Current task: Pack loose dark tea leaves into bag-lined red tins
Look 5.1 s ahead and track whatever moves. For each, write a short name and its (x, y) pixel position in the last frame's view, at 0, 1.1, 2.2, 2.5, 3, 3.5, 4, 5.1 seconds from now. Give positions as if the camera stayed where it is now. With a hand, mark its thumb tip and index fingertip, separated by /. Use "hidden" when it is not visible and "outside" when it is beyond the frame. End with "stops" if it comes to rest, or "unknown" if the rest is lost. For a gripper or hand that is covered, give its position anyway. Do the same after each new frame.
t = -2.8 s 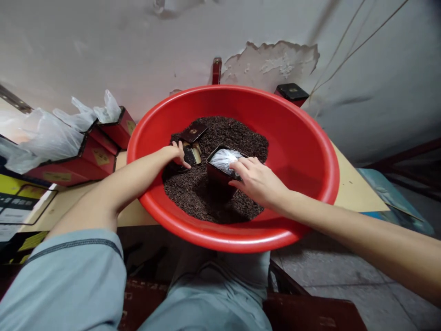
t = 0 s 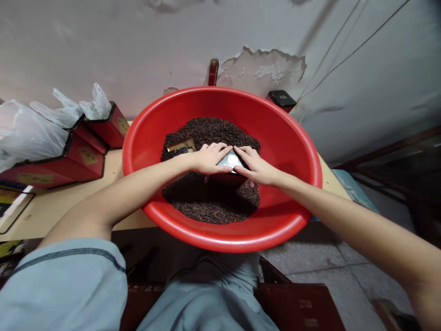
red tea tin: (226, 175) (229, 174) (306, 118) (293, 115) (297, 120) stops
black tin lid: (228, 161) (232, 163) (307, 110) (293, 108) (297, 117) stops
red tea tin: (110, 126) (110, 126) (110, 126) (110, 126) (110, 126) (113, 130) (127, 100) (219, 173)
translucent plastic liner bag: (96, 105) (96, 105) (96, 105) (96, 105) (96, 105) (93, 107) (106, 69) (234, 161)
left hand: (231, 170)/(231, 147) (226, 157)/(228, 146) (323, 124)/(316, 120) (314, 125)/(309, 119) (263, 72)/(268, 66) (105, 114)/(108, 113) (118, 96)/(117, 101) (225, 156)/(233, 150)
right hand: (232, 169)/(230, 148) (233, 182)/(225, 158) (309, 121)/(311, 117) (290, 123)/(289, 120) (270, 104)/(271, 69) (158, 221)/(143, 222) (207, 162)/(202, 165) (241, 161)/(240, 160)

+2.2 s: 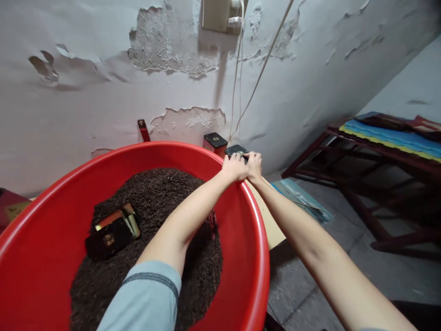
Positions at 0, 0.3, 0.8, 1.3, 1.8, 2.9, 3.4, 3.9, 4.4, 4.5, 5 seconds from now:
red tea tin: (238, 159) (227, 157) (230, 165) (230, 165) (230, 165) (230, 165) (230, 165) (230, 165) (230, 165) (230, 165) hidden
black tin lid: (236, 152) (226, 152) (230, 161) (230, 161) (230, 161) (230, 161) (230, 161) (230, 161) (230, 161) (230, 161) hidden
red tea tin: (12, 208) (12, 208) (12, 208) (2, 227) (14, 189) (168, 244) (164, 252) (158, 264) (157, 270) (158, 269) (166, 254)
translucent plastic liner bag: outside outside outside outside outside (176, 230) (167, 233) (157, 247) (152, 249) (153, 250) (168, 228)
left hand: (251, 164)/(246, 159) (245, 166)/(241, 160) (176, 140)/(184, 130) outside outside (164, 228)/(173, 216) (125, 223)/(138, 223) (143, 229)/(139, 230) (140, 238)/(145, 238) (139, 235)/(144, 237) (136, 254)/(144, 225)
right hand: (242, 160)/(243, 155) (229, 163)/(228, 159) (178, 183)/(172, 148) outside (115, 275)/(113, 277) (183, 230)/(182, 228) (177, 205)/(180, 196) (177, 277)/(171, 246) (157, 266)/(154, 261) (162, 264)/(153, 261) (186, 235)/(180, 217)

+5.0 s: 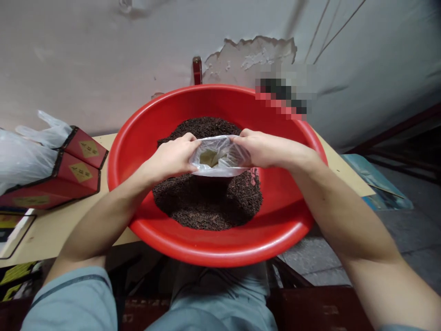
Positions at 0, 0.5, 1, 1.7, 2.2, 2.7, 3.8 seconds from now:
translucent plastic liner bag: (220, 156) (217, 161) (215, 169) (217, 173) stops
left hand: (196, 167)/(200, 150) (204, 179)/(210, 147) (191, 182)/(192, 174) (190, 176)/(197, 176) unknown
right hand: (236, 165)/(231, 151) (232, 177)/(222, 145) (237, 182)/(228, 174) (225, 158)/(226, 162) (253, 127)/(253, 133) (251, 136)/(253, 140) unknown

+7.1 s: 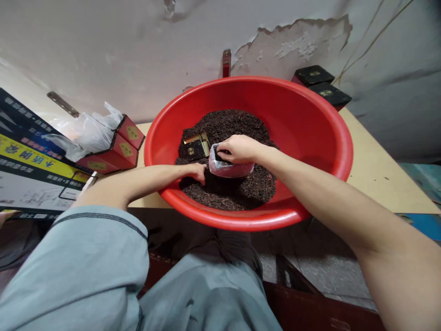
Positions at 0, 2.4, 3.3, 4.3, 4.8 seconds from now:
left hand: (203, 186)/(207, 169) (241, 174)/(243, 172) (195, 166)/(192, 165) (196, 167)/(195, 167) unknown
right hand: (220, 154)/(222, 157) (244, 130)/(237, 132) (190, 199)/(190, 193) (188, 188)/(195, 194) (220, 152)/(223, 155)

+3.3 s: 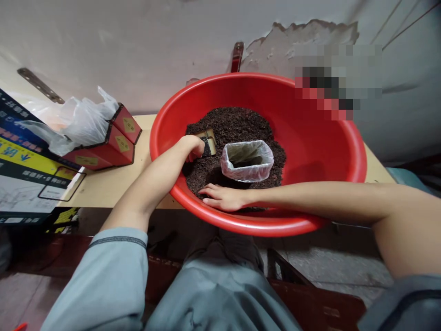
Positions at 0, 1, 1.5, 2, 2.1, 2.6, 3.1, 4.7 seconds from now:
right hand: (201, 201)/(197, 194) (202, 190)/(208, 195) (238, 152)/(238, 154) (239, 146)/(236, 147) (240, 148)/(234, 148) (255, 97)/(250, 114) (261, 95)/(257, 112) (216, 206)/(222, 204)

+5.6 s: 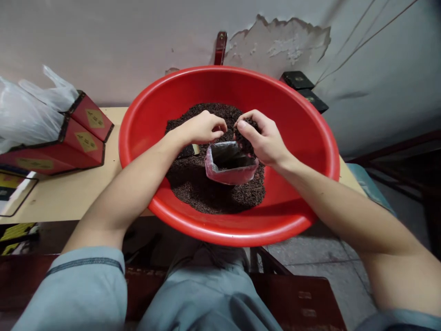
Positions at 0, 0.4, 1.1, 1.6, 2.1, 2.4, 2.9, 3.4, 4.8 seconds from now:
left hand: (221, 134)/(226, 134) (203, 154)/(210, 155) (198, 205)/(207, 187) (196, 180)/(203, 174) (217, 150)/(228, 136) (229, 160)/(245, 151) (240, 162)/(246, 152) (233, 155)/(246, 156) (236, 160)/(243, 164)
right hand: (238, 122)/(237, 127) (229, 129)/(232, 137) (222, 147)/(229, 157) (228, 140)/(232, 151) (240, 122)/(241, 138) (254, 112)/(245, 129) (255, 113)/(245, 131) (265, 106)/(249, 127) (204, 212)/(199, 201)

